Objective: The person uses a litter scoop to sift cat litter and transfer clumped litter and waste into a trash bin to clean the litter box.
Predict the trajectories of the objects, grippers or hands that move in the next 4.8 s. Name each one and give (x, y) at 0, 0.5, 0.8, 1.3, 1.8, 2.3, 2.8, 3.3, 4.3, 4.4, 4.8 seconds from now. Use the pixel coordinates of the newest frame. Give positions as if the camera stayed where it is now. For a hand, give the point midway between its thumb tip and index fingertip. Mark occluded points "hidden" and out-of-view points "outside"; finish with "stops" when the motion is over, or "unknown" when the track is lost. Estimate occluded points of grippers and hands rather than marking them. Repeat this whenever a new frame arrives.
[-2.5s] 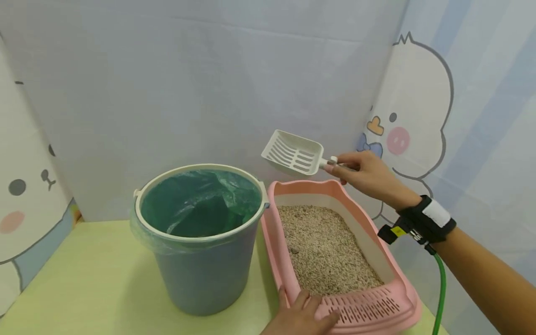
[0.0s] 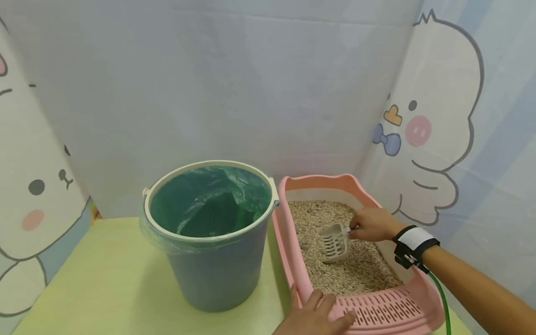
white slotted litter scoop: (337, 240) (317, 239) (316, 239) (309, 232) (315, 216) (325, 215) (334, 213) (334, 210) (340, 211) stops
right hand: (358, 235) (339, 234) (337, 234) (333, 234) (343, 225) (353, 229) (356, 226) (355, 224) (367, 221) stops

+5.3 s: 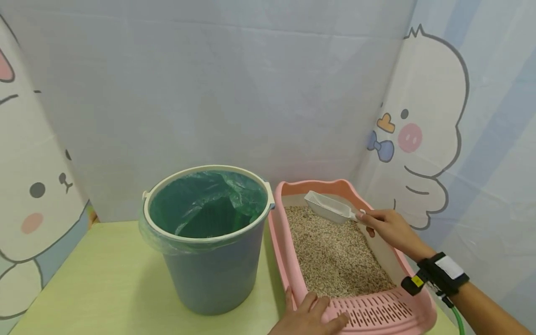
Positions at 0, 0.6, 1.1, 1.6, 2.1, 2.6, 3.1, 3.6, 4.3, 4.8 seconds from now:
white slotted litter scoop: (335, 209) (322, 185) (266, 182) (218, 211) (224, 198) (271, 166) (332, 179) (358, 211) (355, 226) (349, 227)
right hand: (366, 224) (356, 197) (304, 187) (247, 204) (256, 194) (307, 179) (357, 181) (376, 205) (371, 211) (366, 219)

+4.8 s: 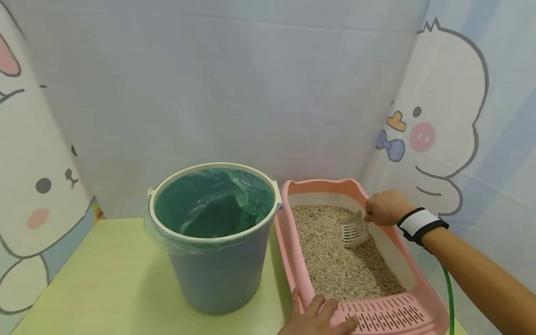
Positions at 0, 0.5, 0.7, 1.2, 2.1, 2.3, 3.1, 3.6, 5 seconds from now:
white slotted litter scoop: (357, 228) (355, 227) (345, 227) (330, 227) (306, 221) (305, 221) (317, 213) (324, 208) (330, 212)
right hand: (374, 220) (371, 220) (364, 221) (348, 222) (326, 224) (324, 223) (342, 223) (347, 224) (357, 221)

